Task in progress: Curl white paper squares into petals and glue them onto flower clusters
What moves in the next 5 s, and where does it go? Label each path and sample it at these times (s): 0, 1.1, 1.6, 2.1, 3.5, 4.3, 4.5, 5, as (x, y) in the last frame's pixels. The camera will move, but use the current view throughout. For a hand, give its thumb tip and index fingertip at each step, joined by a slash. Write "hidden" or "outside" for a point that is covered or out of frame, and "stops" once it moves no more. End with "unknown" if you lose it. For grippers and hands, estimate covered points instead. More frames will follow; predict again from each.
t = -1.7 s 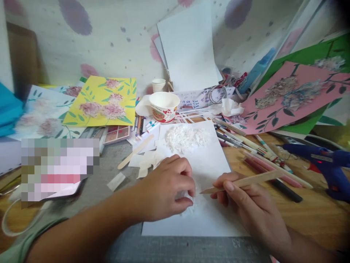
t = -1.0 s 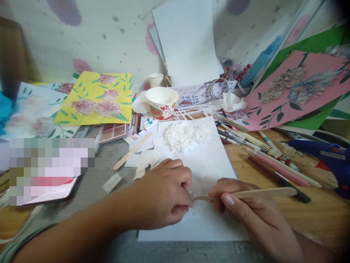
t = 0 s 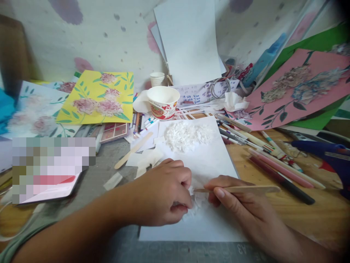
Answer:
wooden craft stick: (237, 190) (247, 178) (247, 177) (246, 178) (256, 214) (213, 214) (232, 185) (243, 183)
small white paper square: hidden (165, 199) (165, 199) (165, 199) (165, 199) (165, 199) (165, 199) (145, 205)
left hand: (185, 208)/(184, 215) (143, 161)/(143, 165) (154, 164)/(162, 155) (157, 169)/(162, 162) (187, 203)/(184, 198) (169, 165)/(174, 169) (172, 172)/(176, 173) (159, 201)/(175, 179)
right hand: (215, 189)/(205, 202) (231, 179)/(220, 179) (230, 179)/(222, 179) (231, 179)/(220, 179) (230, 210)/(210, 214) (195, 202)/(195, 217) (215, 184)/(206, 197) (232, 183)/(220, 187)

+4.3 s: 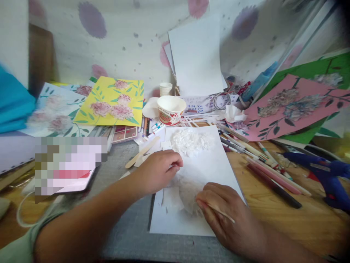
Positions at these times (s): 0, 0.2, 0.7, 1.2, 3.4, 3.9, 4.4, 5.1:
wooden craft stick: (216, 209) (232, 184) (241, 184) (238, 196) hidden hidden (326, 243) (237, 169)
small white paper square: (172, 197) (172, 197) (153, 201) (150, 207) hidden hidden hidden hidden
left hand: (176, 166)/(181, 170) (179, 172)/(182, 174) (167, 198)/(182, 179) (183, 207)/(192, 178) (156, 204)/(158, 203) (166, 154)/(170, 144) (135, 159)/(143, 157) (146, 197)/(164, 188)
right hand: (201, 198)/(200, 212) (218, 184)/(210, 195) (232, 183)/(222, 187) (221, 196)/(211, 200) unknown

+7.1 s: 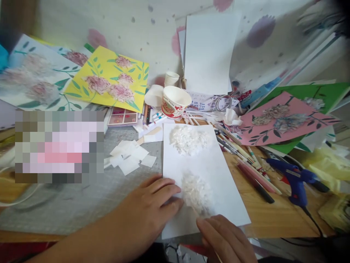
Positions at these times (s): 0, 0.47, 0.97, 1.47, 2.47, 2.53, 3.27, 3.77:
wooden craft stick: (208, 235) (201, 224) (196, 214) (261, 231) (246, 221) (248, 220) (245, 194) (212, 183)
white sheet with paper flower clusters: (198, 172) (198, 172) (198, 172) (198, 172) (194, 174) (195, 174) (195, 170) (189, 165)
left hand: (174, 212)/(186, 208) (174, 214)/(184, 206) (175, 213)/(183, 205) (175, 214)/(196, 193) (175, 211)/(187, 179) (175, 213)/(188, 180) (186, 175)/(187, 182) (182, 172)/(183, 178)
right hand: (206, 235)/(196, 222) (199, 231)/(191, 221) (202, 226)/(190, 219) (252, 224)/(243, 205) (237, 214)/(229, 202) (237, 213)/(229, 201) (242, 187)/(225, 180) (207, 180)/(194, 169)

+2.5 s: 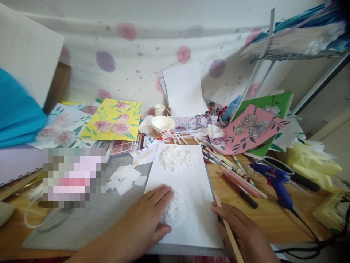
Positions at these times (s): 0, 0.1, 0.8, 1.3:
wooden craft stick: (227, 228) (229, 227) (215, 198) (197, 195)
white sheet with paper flower clusters: (180, 188) (181, 188) (178, 184) (176, 181)
left hand: (164, 225)/(174, 194) (163, 227)/(174, 194) (171, 189)/(173, 195) (168, 187)/(170, 192)
right hand: (220, 222)/(211, 210) (221, 222)/(211, 209) (214, 193)/(198, 189) (193, 193)/(180, 183)

